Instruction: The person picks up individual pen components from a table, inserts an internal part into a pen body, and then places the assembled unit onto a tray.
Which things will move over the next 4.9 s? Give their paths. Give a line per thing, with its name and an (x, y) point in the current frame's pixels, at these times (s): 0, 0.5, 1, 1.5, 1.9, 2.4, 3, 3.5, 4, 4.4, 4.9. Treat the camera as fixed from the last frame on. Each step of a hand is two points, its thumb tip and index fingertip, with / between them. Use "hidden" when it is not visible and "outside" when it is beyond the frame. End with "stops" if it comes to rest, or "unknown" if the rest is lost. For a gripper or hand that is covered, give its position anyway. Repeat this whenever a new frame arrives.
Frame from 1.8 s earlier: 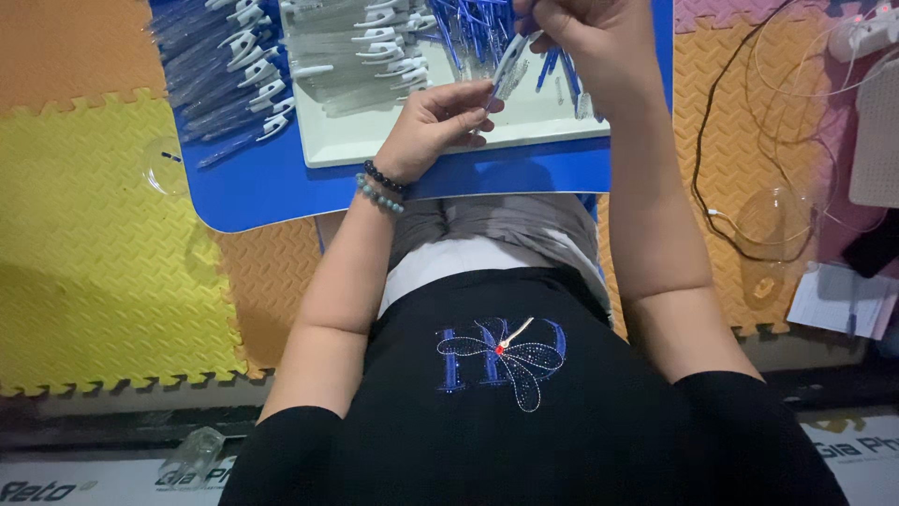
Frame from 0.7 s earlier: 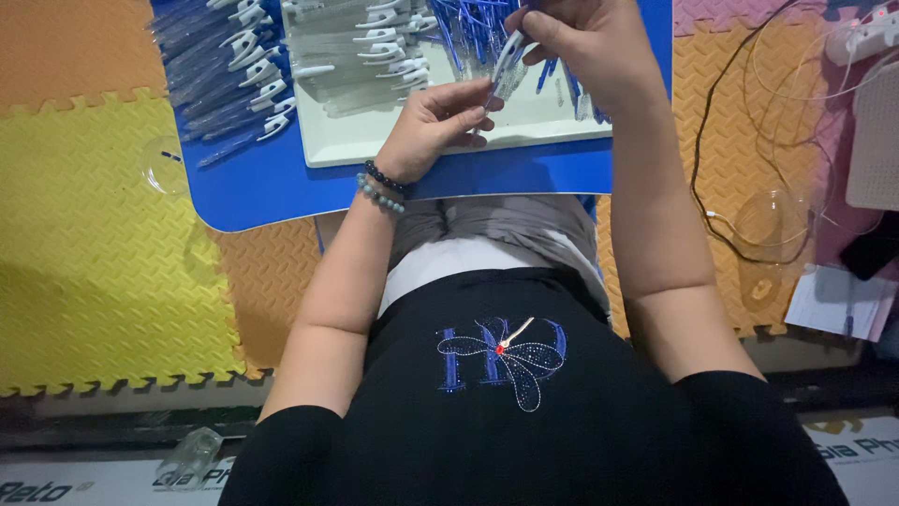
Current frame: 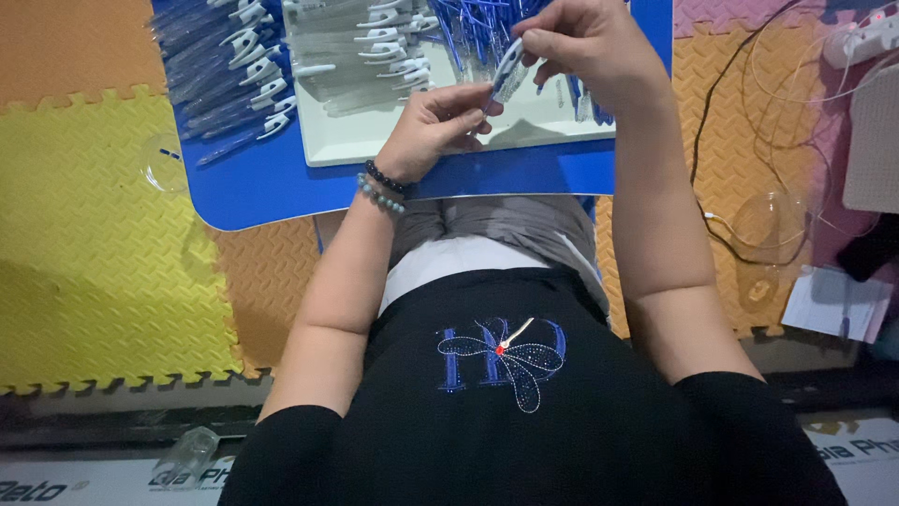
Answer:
clear pen body with white clip: (499, 82) (500, 82) (501, 79) (503, 79) (504, 80) (504, 78) (472, 76) (197, 21) (205, 7) hidden hidden
blue pen plunger tube: (513, 52) (513, 55) (512, 59) (512, 61) (511, 65) (511, 64) (479, 61) hidden hidden hidden hidden
left hand: (482, 117)/(494, 88) (483, 116)/(495, 88) (485, 113)/(494, 84) (486, 115)/(495, 86) (484, 117)/(494, 89) (483, 116)/(493, 87) (458, 112)/(470, 74) (164, 56)/(182, 10) (197, 56)/(210, 13) (216, 34)/outside (347, 61)/(368, 46)
right hand: (523, 39)/(517, 39) (524, 36)/(534, 47) (526, 24)/(527, 44) (531, 23)/(544, 49) (527, 22)/(553, 48) (532, 23)/(542, 41) (555, 7)/outside (577, 31)/(565, 22) (566, 63)/(558, 62) (525, 79)/(526, 80) (538, 79)/(538, 74)

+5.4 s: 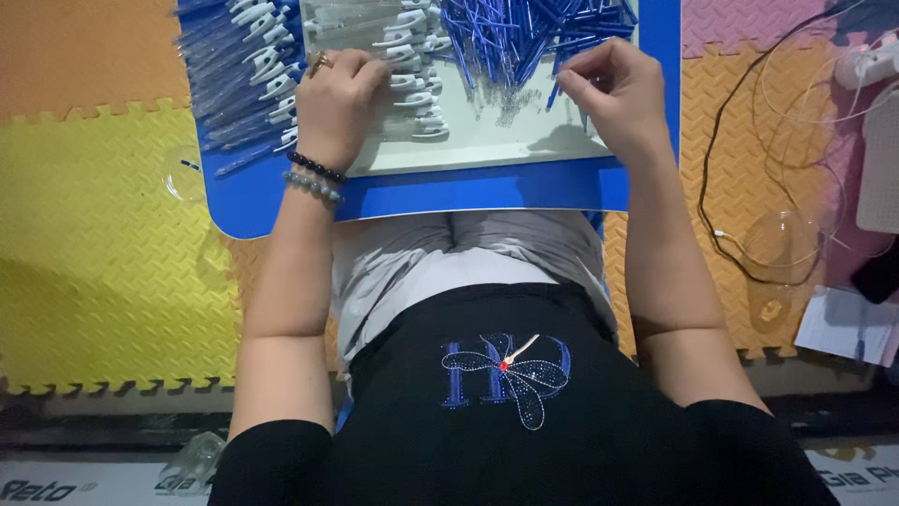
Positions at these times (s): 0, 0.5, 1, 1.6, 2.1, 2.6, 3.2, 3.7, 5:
clear pen body with white clip: (389, 83) (480, 74) (495, 99) (501, 84) (455, 52) (474, 71) (484, 77) (493, 77) (509, 83)
thin blue ink refill: hidden hidden hidden hidden hidden (511, 69) (583, 74) (571, 38) (531, 44)
left hand: (368, 75)/(381, 74) (483, 77)/(489, 58) (494, 98)/(500, 77) (495, 89)/(504, 66) (462, 82)/(451, 42) (475, 91)/(478, 64) (481, 97)/(484, 70) (485, 99)/(490, 70) (496, 111)/(507, 82)
right hand: (562, 72)/(568, 75) (552, 28)/(567, 20) (520, 44)/(536, 36) (529, 49)/(528, 48) (605, 36)/(603, 33) (526, 82)/(518, 62) (593, 89)/(581, 66) (587, 10)/(572, 31) (536, 21)/(550, 8)

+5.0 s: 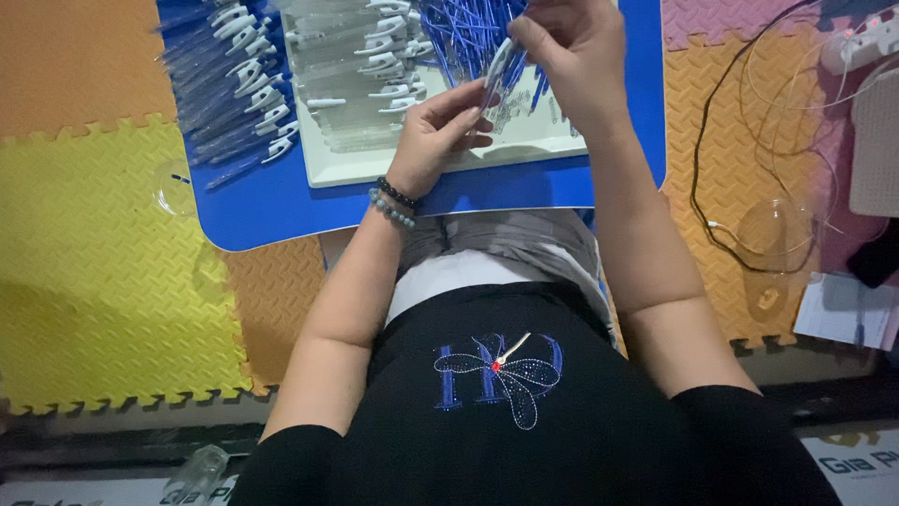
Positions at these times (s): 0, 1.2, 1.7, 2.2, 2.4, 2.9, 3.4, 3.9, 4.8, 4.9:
blue pen plunger tube: hidden hidden (575, 43) (555, 46) (530, 56) (533, 34) (522, 44) (516, 46) (510, 37) (509, 38)
right hand: (512, 22)/(525, 9) (584, 21)/(583, 14) (578, 46)/(578, 35) (554, 47)/(545, 39) (514, 62)/(530, 55) outside (532, 12)/(527, 1) (526, 21)/outside (505, 12)/outside (507, 14)/outside

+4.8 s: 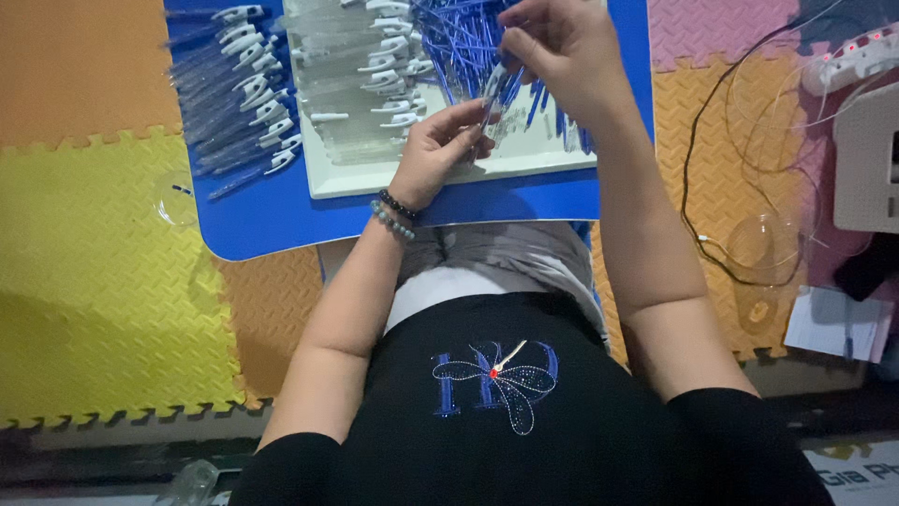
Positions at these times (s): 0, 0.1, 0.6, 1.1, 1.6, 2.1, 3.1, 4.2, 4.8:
blue pen plunger tube: (508, 56) (507, 58) (513, 65) (517, 56) (516, 59) (513, 68) (508, 85) (506, 95) (506, 97)
right hand: (504, 33)/(504, 22) (505, 35)/(500, 20) (507, 40)/(519, 34) (524, 32)/(515, 19) (521, 35)/(514, 22) (515, 51)/(520, 47) (515, 61)/(517, 64) (517, 68)/(527, 78) (517, 67)/(537, 73)

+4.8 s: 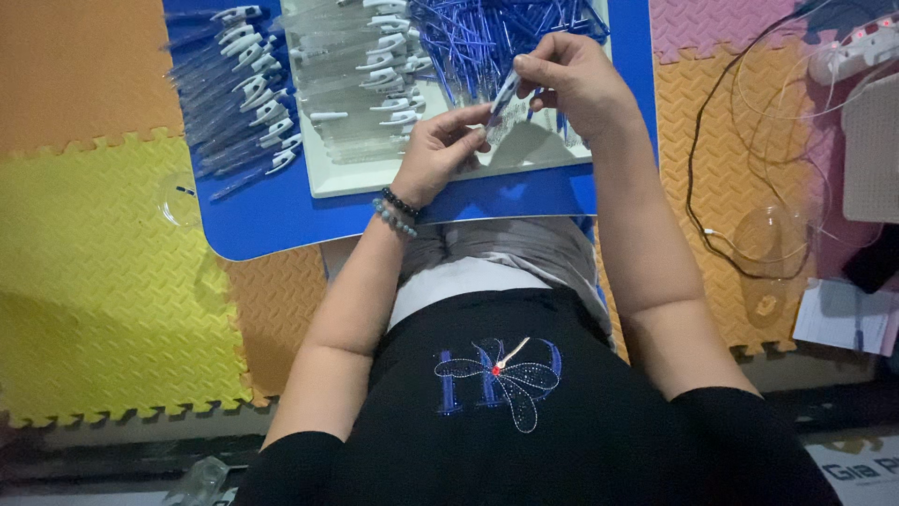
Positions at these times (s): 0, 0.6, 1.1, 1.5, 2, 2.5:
clear pen body with white clip: (497, 105) (496, 103) (468, 85) (228, 69) (226, 64) hidden
blue pen plunger tube: (504, 93) (503, 91) (472, 72) hidden hidden hidden
left hand: (484, 135)/(493, 109) (483, 132)/(490, 107) (457, 116)/(462, 83) (226, 96)/(229, 58) (204, 89)/(223, 56) (373, 113)/(380, 117)
right hand: (514, 62)/(535, 68) (516, 61)/(514, 63) (543, 38)/(532, 22) (568, 45)/(560, 38) (576, 51)/(569, 46) (499, 124)/(497, 124)

